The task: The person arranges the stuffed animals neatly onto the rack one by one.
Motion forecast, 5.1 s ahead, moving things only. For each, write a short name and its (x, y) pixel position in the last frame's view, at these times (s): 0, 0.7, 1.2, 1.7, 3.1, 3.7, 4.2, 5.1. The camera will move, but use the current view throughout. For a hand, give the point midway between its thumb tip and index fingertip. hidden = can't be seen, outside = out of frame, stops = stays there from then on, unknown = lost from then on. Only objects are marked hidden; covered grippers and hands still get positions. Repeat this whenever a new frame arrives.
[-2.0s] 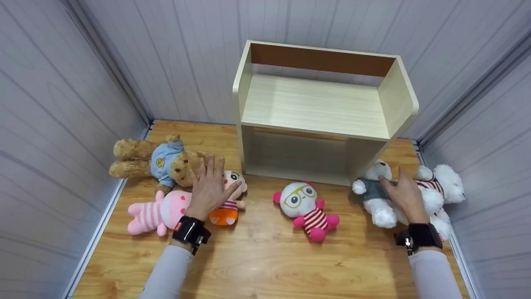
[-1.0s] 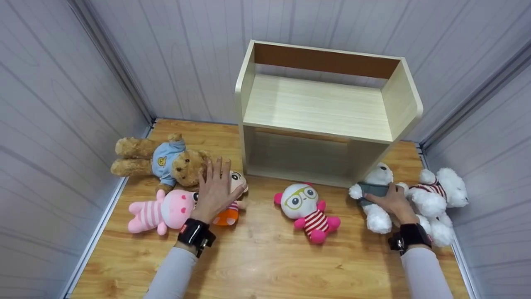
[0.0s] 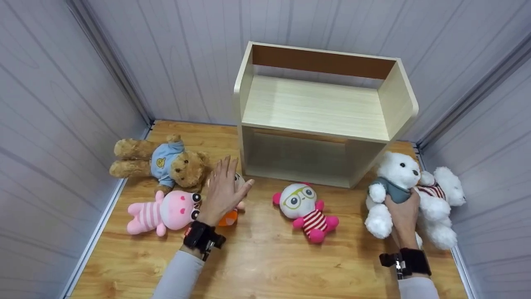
white teddy bear in gray-green shirt: (393, 193) (407, 188) (360, 190) (320, 195) (295, 189) (295, 190) (296, 192) (331, 169)
left hand: (241, 168) (255, 166) (271, 165) (293, 177) (281, 172) (280, 171) (279, 173) (271, 177)
right hand: (395, 189) (414, 184) (367, 188) (325, 188) (320, 188) (299, 193) (299, 191) (333, 171)

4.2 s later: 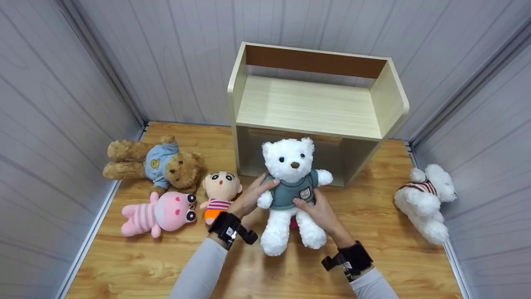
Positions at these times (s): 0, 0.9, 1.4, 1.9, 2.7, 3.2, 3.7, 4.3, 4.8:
white teddy bear in gray-green shirt: (291, 191) (325, 167) (324, 157) stops
left hand: (274, 172) (266, 176) (261, 181) (259, 184) (258, 187) (258, 186) (260, 186) (252, 183) (250, 184)
right hand: (294, 190) (327, 170) (329, 157) (330, 145) (330, 150) (325, 170) (329, 174) (396, 183) (432, 182)

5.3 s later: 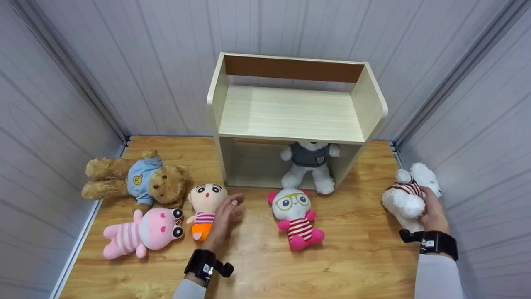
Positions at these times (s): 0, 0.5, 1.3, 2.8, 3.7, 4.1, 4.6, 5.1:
white teddy bear in red-striped sweater: (411, 194) (410, 194) (401, 199) (329, 201) (292, 210) (285, 211) (276, 210) (270, 202)
left hand: (236, 197) (235, 197) (239, 199) (250, 187) (267, 184) (268, 187) (256, 182) (245, 171)
right hand: (412, 187) (398, 193) (403, 200) (329, 189) (297, 204) (289, 209) (280, 213) (301, 190)

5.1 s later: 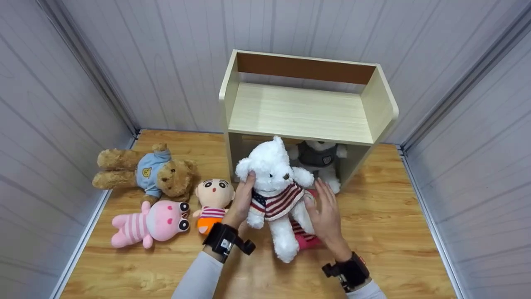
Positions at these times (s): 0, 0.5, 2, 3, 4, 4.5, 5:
white teddy bear in red-striped sweater: (276, 199) (275, 201) (282, 188) (264, 185) (272, 155) (283, 157) (279, 157)
left hand: (252, 167) (257, 162) (265, 191) (262, 194) (256, 173) (267, 189) (267, 189)
right hand: (307, 189) (293, 191) (287, 192) (268, 190) (283, 161) (293, 161) (282, 172)

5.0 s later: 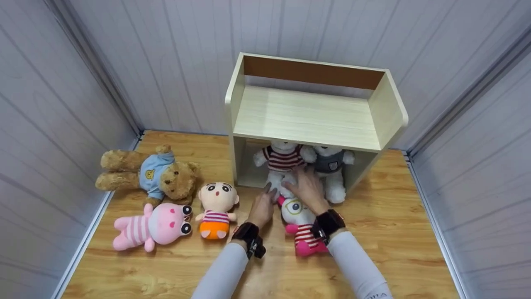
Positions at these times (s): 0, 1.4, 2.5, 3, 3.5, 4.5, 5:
white teddy bear in red-striped sweater: (284, 161) (285, 161) (295, 163) stops
left hand: (271, 194) (269, 172) (271, 173) (253, 182) (223, 181) (185, 176) (179, 175)
right hand: (287, 177) (300, 186) (318, 191) (323, 190) (329, 190) (327, 193) (327, 194)

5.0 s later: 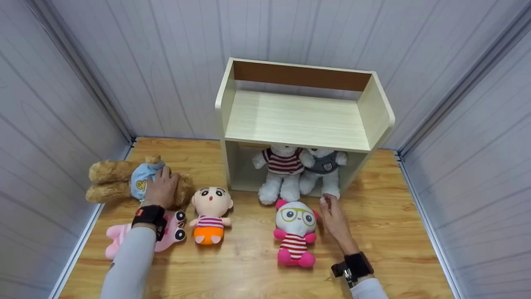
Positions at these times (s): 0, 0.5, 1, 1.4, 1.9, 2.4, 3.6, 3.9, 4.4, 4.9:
brown teddy bear in blue shirt: (144, 180) (135, 177) (137, 161) (153, 157) (186, 165) (221, 179) (266, 201) (268, 203) (269, 203) (247, 200)
left hand: (172, 180) (159, 182) (160, 174) (175, 172) (204, 177) (231, 181) (240, 167) (228, 178) (246, 198) (237, 200)
right hand: (320, 195) (319, 194) (318, 194) (318, 194) (307, 194) (278, 198) (266, 202) (273, 209) (270, 207) (267, 202)

